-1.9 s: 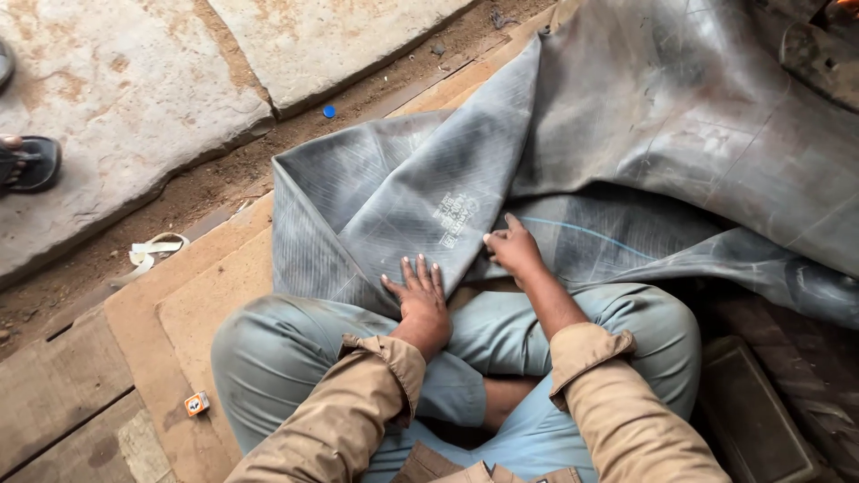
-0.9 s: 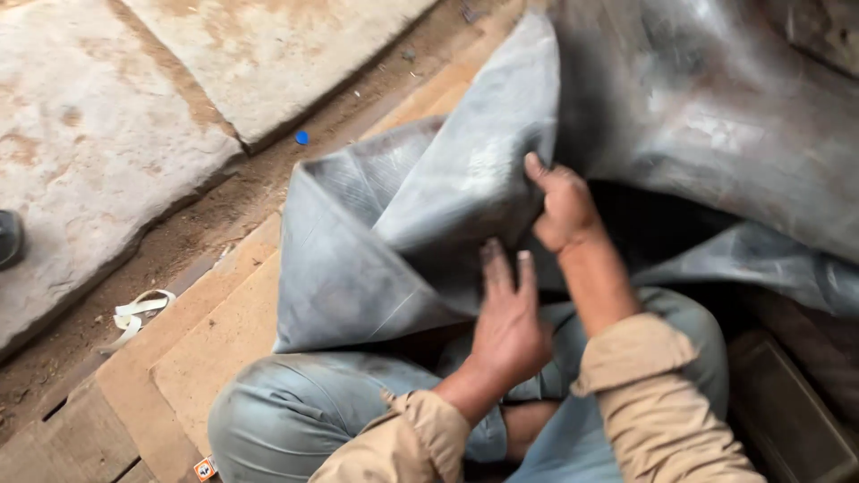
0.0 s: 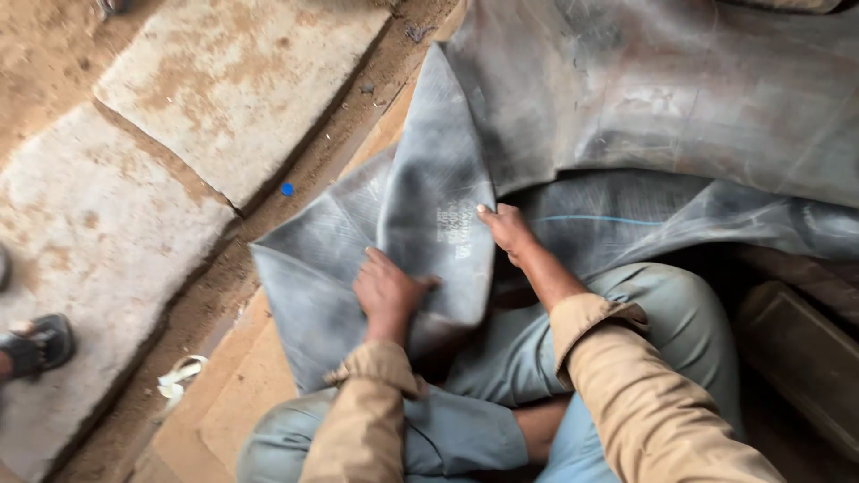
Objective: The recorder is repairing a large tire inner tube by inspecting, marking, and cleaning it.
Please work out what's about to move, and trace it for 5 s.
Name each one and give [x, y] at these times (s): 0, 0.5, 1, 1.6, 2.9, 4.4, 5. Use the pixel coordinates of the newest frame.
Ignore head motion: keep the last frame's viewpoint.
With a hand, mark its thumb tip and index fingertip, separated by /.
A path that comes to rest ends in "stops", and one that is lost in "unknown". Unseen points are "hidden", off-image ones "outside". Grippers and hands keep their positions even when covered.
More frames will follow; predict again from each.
large gray rubber inner tube: [537, 134] [538, 137] [541, 132] [538, 132] [534, 142] [526, 150] [539, 146]
left hand: [440, 281]/[372, 255] [479, 317]/[405, 248] [480, 317]/[406, 250] [479, 319]/[405, 252] stops
right hand: [476, 205]/[482, 212] [479, 219]/[500, 219] [487, 236]/[510, 244] [480, 263]/[506, 241] [485, 270]/[467, 243] [477, 262]/[458, 218] [490, 218]/[502, 220]

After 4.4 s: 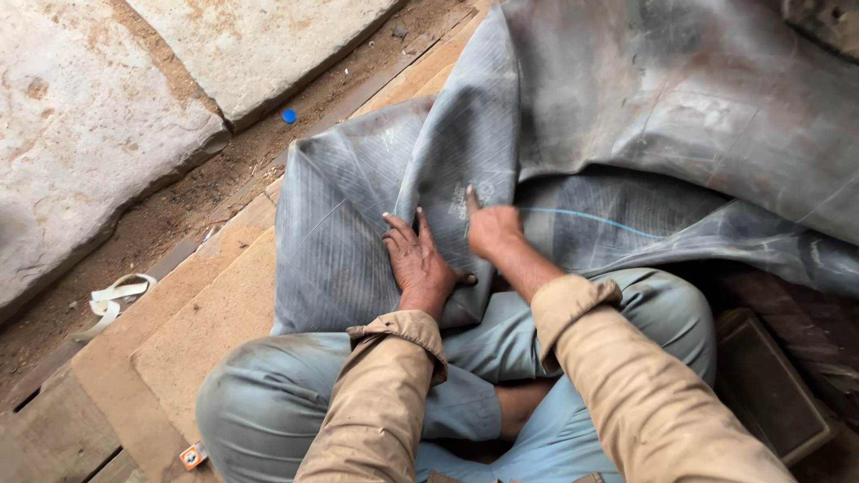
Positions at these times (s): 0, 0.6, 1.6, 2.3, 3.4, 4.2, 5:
right hand: [482, 232]/[472, 185] [506, 192]/[516, 198] [498, 198]/[491, 197] [474, 200]/[465, 194] [474, 181]/[461, 191] [507, 158]/[486, 181] [503, 162]/[488, 183]

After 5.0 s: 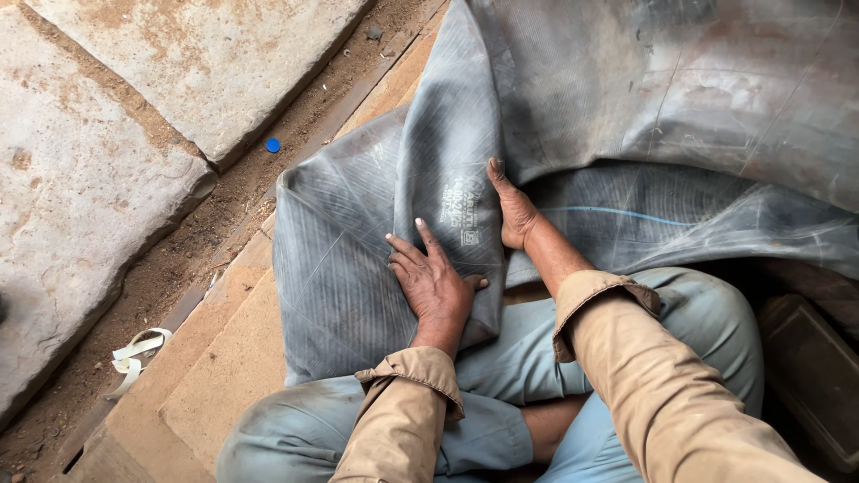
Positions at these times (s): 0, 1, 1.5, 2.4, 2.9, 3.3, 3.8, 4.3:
large gray rubber inner tube: [553, 126] [550, 124] [548, 124] [574, 121] [591, 126] [604, 129] [576, 129] [529, 132]
left hand: [484, 282]/[413, 221] [484, 282]/[414, 221] [483, 281]/[422, 227] [484, 285]/[418, 228] [527, 357]/[468, 334] [485, 376]/[473, 362] [181, 257]/[160, 269] [340, 292]/[311, 299]
right hand: [497, 163]/[487, 177] [491, 164]/[485, 182] [489, 166]/[487, 183] [494, 185]/[494, 192] [510, 221]/[507, 225] [516, 226]/[514, 229] [533, 202]/[518, 215] [494, 235]/[496, 238]

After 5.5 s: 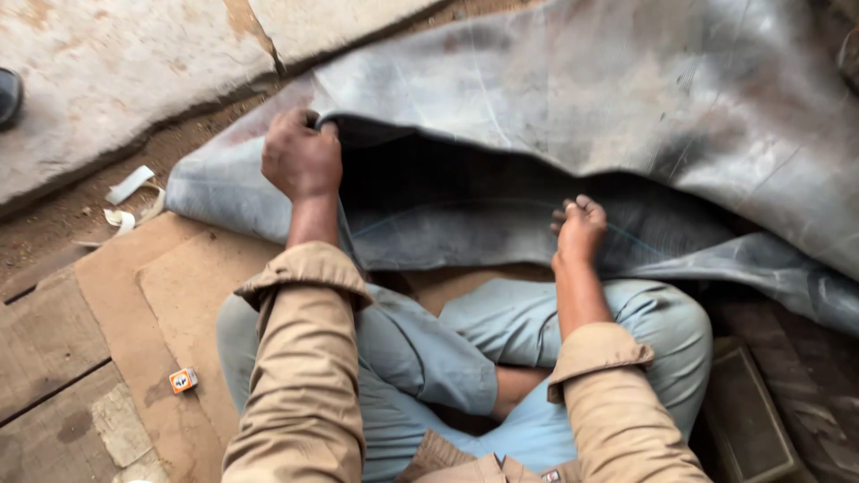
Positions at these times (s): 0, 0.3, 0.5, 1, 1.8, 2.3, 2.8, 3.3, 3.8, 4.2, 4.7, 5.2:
large gray rubber inner tube: [564, 114] [554, 108] [539, 111] [541, 110] [619, 131] [637, 129] [636, 126] [629, 131] [587, 127] [571, 124] [529, 111] [537, 118]
left hand: [330, 125]/[318, 122] [345, 125]/[326, 129] [347, 126]/[331, 130] [350, 138]/[331, 120] [392, 224]/[387, 203] [392, 223]/[379, 200] [375, 207]/[371, 195] [385, 226]/[369, 195] [375, 200]/[366, 185] [360, 168]/[365, 158] [454, 193]/[452, 176] [454, 255]/[461, 234]
right hand: [568, 205]/[575, 196] [552, 202]/[548, 197] [514, 213]/[510, 209] [514, 216]/[514, 212] [549, 201]/[556, 197] [560, 207]/[565, 203] [542, 230]/[552, 219] [538, 240]/[547, 229] [531, 243]/[539, 230] [517, 228]/[521, 209] [425, 91]/[432, 81] [410, 162]/[422, 161]

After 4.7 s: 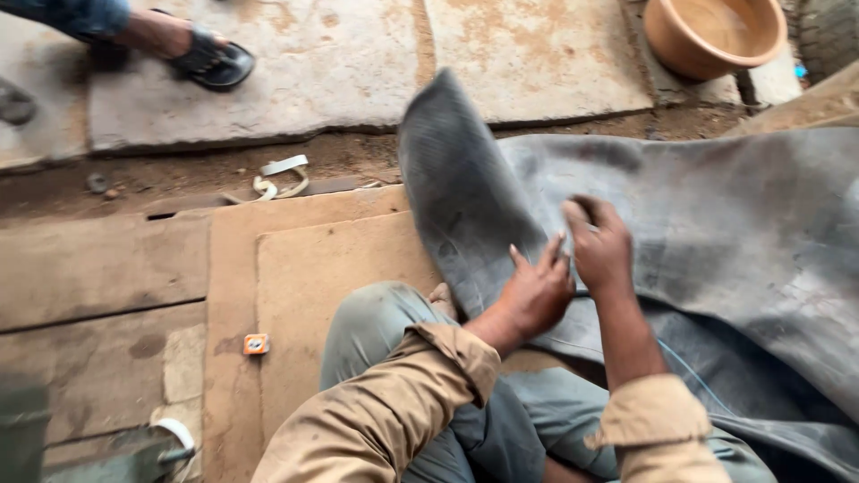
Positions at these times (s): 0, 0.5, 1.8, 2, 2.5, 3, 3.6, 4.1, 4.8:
large gray rubber inner tube: [664, 248] [652, 252] [688, 257] [694, 269] [699, 276] [697, 272] [715, 272] [708, 275] [767, 288]
left hand: [560, 289]/[561, 273] [533, 343]/[543, 326] [528, 228]/[462, 207] [496, 227]/[426, 232] [482, 243]/[432, 236] [499, 230]/[446, 214] [565, 268]/[520, 209] [539, 301]/[539, 238] [550, 244]/[529, 193]
right hand: [579, 199]/[582, 192] [515, 243]/[521, 246] [572, 271]/[571, 264] [531, 276]/[551, 260] [522, 293]/[526, 307] [541, 295]/[523, 308] [598, 288]/[586, 292] [559, 294]/[598, 271] [488, 334]/[503, 307]

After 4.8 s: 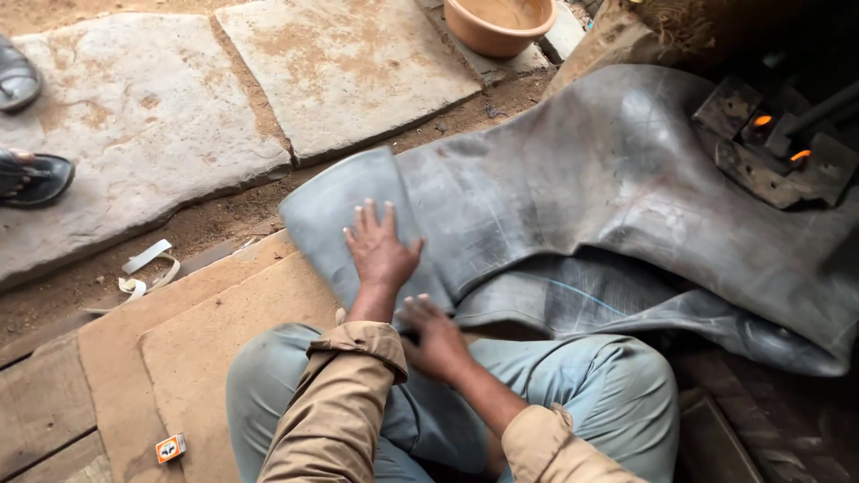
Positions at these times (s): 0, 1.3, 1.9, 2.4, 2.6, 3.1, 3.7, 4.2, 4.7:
large gray rubber inner tube: [584, 208] [559, 218] [545, 220] [569, 226] [569, 225] [570, 220] [563, 210] [550, 214] [530, 215]
left hand: [420, 237]/[386, 201] [368, 270]/[347, 269] [402, 304]/[398, 292] [387, 301]/[384, 296] [390, 297]/[390, 296] [395, 291]/[404, 266] [353, 223]/[349, 215] [367, 224]/[363, 218] [383, 236]/[379, 234]
right hand: [399, 337]/[406, 307] [461, 328]/[464, 320] [456, 337]/[458, 326] [492, 315]/[496, 299] [533, 302]/[542, 290] [498, 344]/[503, 301] [509, 319]/[514, 301] [530, 288]/[543, 264] [507, 312]/[513, 279]

